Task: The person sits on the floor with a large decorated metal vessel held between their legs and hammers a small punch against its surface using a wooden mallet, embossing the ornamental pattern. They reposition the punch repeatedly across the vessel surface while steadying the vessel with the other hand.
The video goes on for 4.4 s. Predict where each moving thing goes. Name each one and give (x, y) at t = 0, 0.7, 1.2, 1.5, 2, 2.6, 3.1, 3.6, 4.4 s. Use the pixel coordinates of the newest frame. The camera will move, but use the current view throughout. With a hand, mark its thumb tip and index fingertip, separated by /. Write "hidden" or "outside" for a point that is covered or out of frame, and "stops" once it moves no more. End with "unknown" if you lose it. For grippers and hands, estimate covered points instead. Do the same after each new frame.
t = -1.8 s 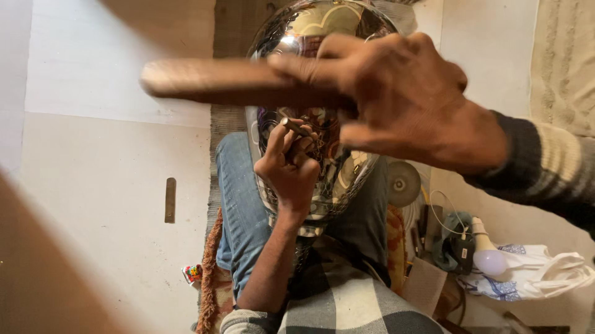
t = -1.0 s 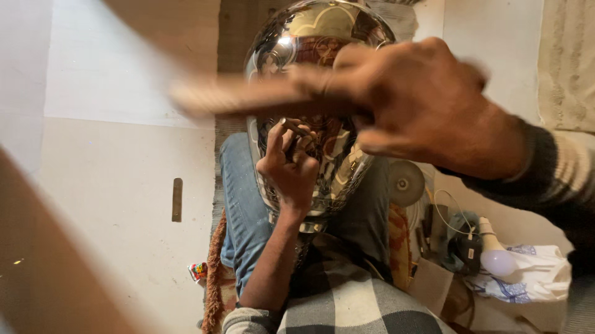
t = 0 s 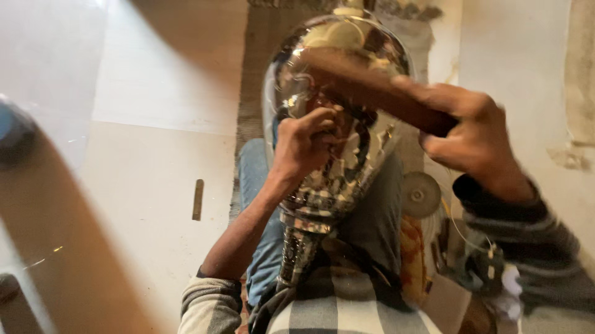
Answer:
flat wooden mallet stick: (395, 98) (446, 154) (404, 200) (394, 165) (357, 74) (349, 98) (320, 74) (316, 82) (393, 131)
small metal punch: (331, 124) (351, 131) (321, 107) (311, 124) (316, 125) (311, 132) (311, 137) (311, 133) (323, 136)
left hand: (329, 131)/(336, 113) (334, 142)/(347, 132) (326, 122)/(328, 99) (312, 149)/(315, 120) (314, 141)/(312, 115) (303, 148)/(309, 126) (311, 152)/(306, 128) (302, 151)/(306, 123) (320, 135)/(336, 123)
right hand: (432, 138)/(408, 83) (431, 171)/(444, 139) (387, 234)/(395, 215) (389, 201)/(401, 171) (406, 108)/(370, 53) (372, 111)/(323, 81) (382, 109)/(332, 49) (373, 121)/(325, 74) (419, 158)/(389, 116)

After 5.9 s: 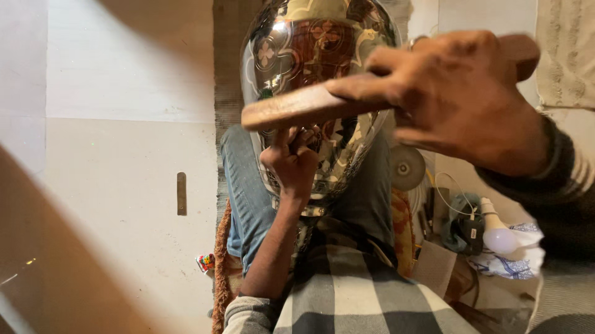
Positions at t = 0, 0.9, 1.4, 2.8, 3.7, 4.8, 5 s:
flat wooden mallet stick: (386, 90) (322, 107) (344, 103) (322, 109) (374, 102) (397, 180) (369, 167)
small metal punch: (294, 135) (291, 136) (289, 146) (292, 137) (318, 126) (290, 125) (299, 128)
left hand: (295, 135)/(290, 108) (292, 150)/(279, 114) (287, 133)/(279, 124) (291, 142)/(295, 125) (308, 126)/(330, 112) (294, 140)/(296, 113) (289, 147)/(297, 112)
right hand: (391, 114)/(349, 81) (361, 127)/(318, 89) (302, 104)/(301, 92) (335, 117)/(301, 88) (400, 119)/(363, 88) (367, 218)/(387, 189) (366, 193)/(384, 162)

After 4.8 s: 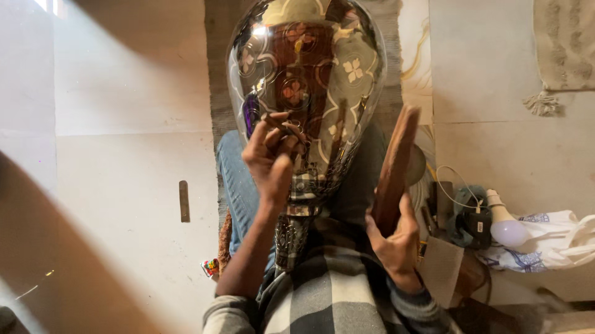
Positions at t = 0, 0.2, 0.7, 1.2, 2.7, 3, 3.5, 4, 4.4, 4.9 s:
flat wooden mallet stick: (394, 176) (362, 164) (354, 99) (300, 99) (315, 132) (309, 105) (356, 128) (377, 187) (373, 185) (332, 115)
small metal punch: (282, 127) (290, 130) (296, 131) (293, 130) hidden (287, 137) (308, 141) (327, 151) (284, 132) (288, 134)
left hand: (288, 142)/(287, 115) (283, 149)/(287, 114) (286, 144)/(282, 110) (283, 147)/(286, 118) (281, 157)/(282, 142) (281, 148)/(287, 133) (303, 138)/(315, 125) (306, 143)/(339, 146) (283, 138)/(287, 121) (277, 150)/(284, 120)
right hand: (366, 215)/(384, 186) (361, 191)/(376, 158) (372, 116)/(325, 87) (329, 109)/(279, 78) (312, 124)/(274, 113) (360, 132)/(311, 85) (394, 156)/(367, 114) (372, 212)/(386, 190) (358, 216)/(363, 204) (364, 152)/(360, 108)

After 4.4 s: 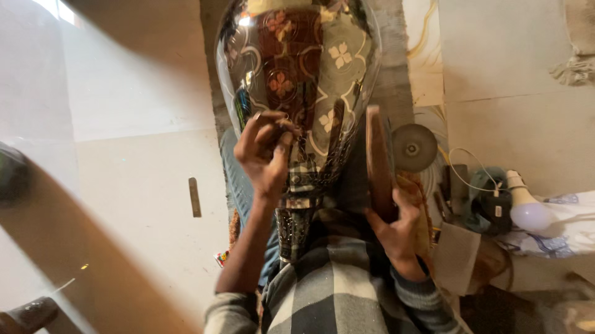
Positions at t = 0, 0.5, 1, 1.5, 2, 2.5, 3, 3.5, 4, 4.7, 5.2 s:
flat wooden mallet stick: (379, 173) (326, 104) (331, 101) (296, 109) (286, 116) (292, 101) (363, 123) (404, 180) (380, 171) (309, 103) (335, 118)
small metal punch: (282, 124) (287, 127) (287, 133) (287, 138) (287, 144) (289, 135) (305, 135) (326, 145) (271, 129) (286, 137) (284, 150)
left hand: (282, 131)/(283, 114) (276, 143)/(280, 113) (278, 145)/(282, 123) (281, 143)/(288, 132) (280, 150)/(279, 130) (285, 138)/(292, 125) (299, 130)/(312, 127) (302, 139)/(336, 143) (282, 136)/(278, 119) (281, 151)/(285, 124) (287, 151)/(285, 132)
right hand: (365, 205)/(370, 192) (363, 140)/(353, 95) (348, 104)/(288, 83) (317, 104)/(269, 91) (339, 138)/(288, 101) (348, 124)/(296, 92) (402, 143)/(376, 109) (380, 207)/(398, 189) (366, 203)/(375, 183) (356, 120)/(307, 83) (343, 122)/(295, 104)

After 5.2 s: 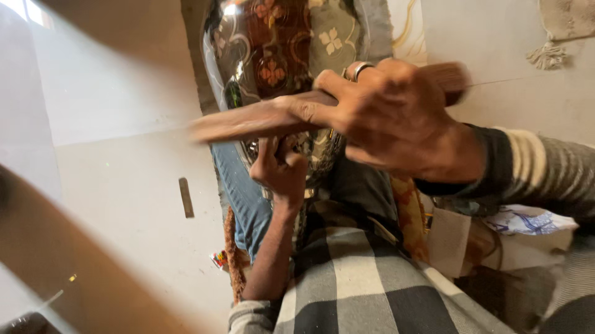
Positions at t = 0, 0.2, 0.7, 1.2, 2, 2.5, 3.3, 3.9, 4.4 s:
flat wooden mallet stick: (327, 108) (340, 111) (311, 122) (365, 108) (380, 176) (373, 159) (298, 106) (355, 121) (334, 134)
small metal punch: (276, 144) (276, 149) (278, 153) (285, 142) (320, 146) (269, 137) (280, 143) (280, 155) (281, 169)
left hand: (280, 145)/(277, 125) (284, 152)/(271, 124) (284, 145)/(277, 134) (283, 134)/(288, 123) (298, 138)/(327, 141) (277, 141)/(270, 128) (286, 151)/(275, 135) (280, 149)/(277, 138) (285, 160)/(280, 150)
right hand: (335, 112)/(287, 94) (348, 118)/(291, 98) (342, 142)/(292, 111) (382, 118)/(336, 93) (372, 198)/(398, 197) (360, 188)/(369, 168) (355, 125)/(307, 102) (367, 140)/(317, 104) (346, 137)/(299, 123)

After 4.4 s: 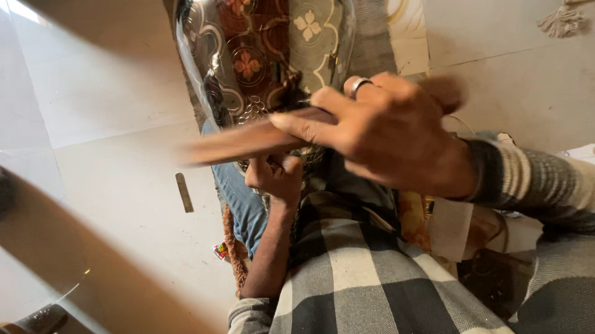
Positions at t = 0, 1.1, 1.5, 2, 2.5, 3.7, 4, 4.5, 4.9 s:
flat wooden mallet stick: (321, 125) (382, 121) (382, 171) (368, 133) (352, 119) (339, 127) (293, 140) (326, 116) (392, 112)
small metal punch: (274, 161) (299, 119) (317, 142) (263, 141) (271, 161) (272, 167) (273, 158) (275, 144) (299, 130)
left hand: (278, 151)/(272, 142) (278, 132)/(296, 119) (289, 133)/(324, 136) (262, 151)/(257, 134) (287, 150)/(269, 135) (281, 158)/(272, 154) (277, 154)/(274, 153) (270, 141)/(281, 140) (285, 133)/(299, 126)
right hand: (334, 127)/(282, 116) (384, 148)/(388, 99) (368, 195)/(398, 184) (348, 171)/(356, 151) (346, 125)/(290, 112) (321, 128)/(280, 122) (312, 138)/(265, 129) (363, 127)/(324, 107) (383, 152)/(377, 115)

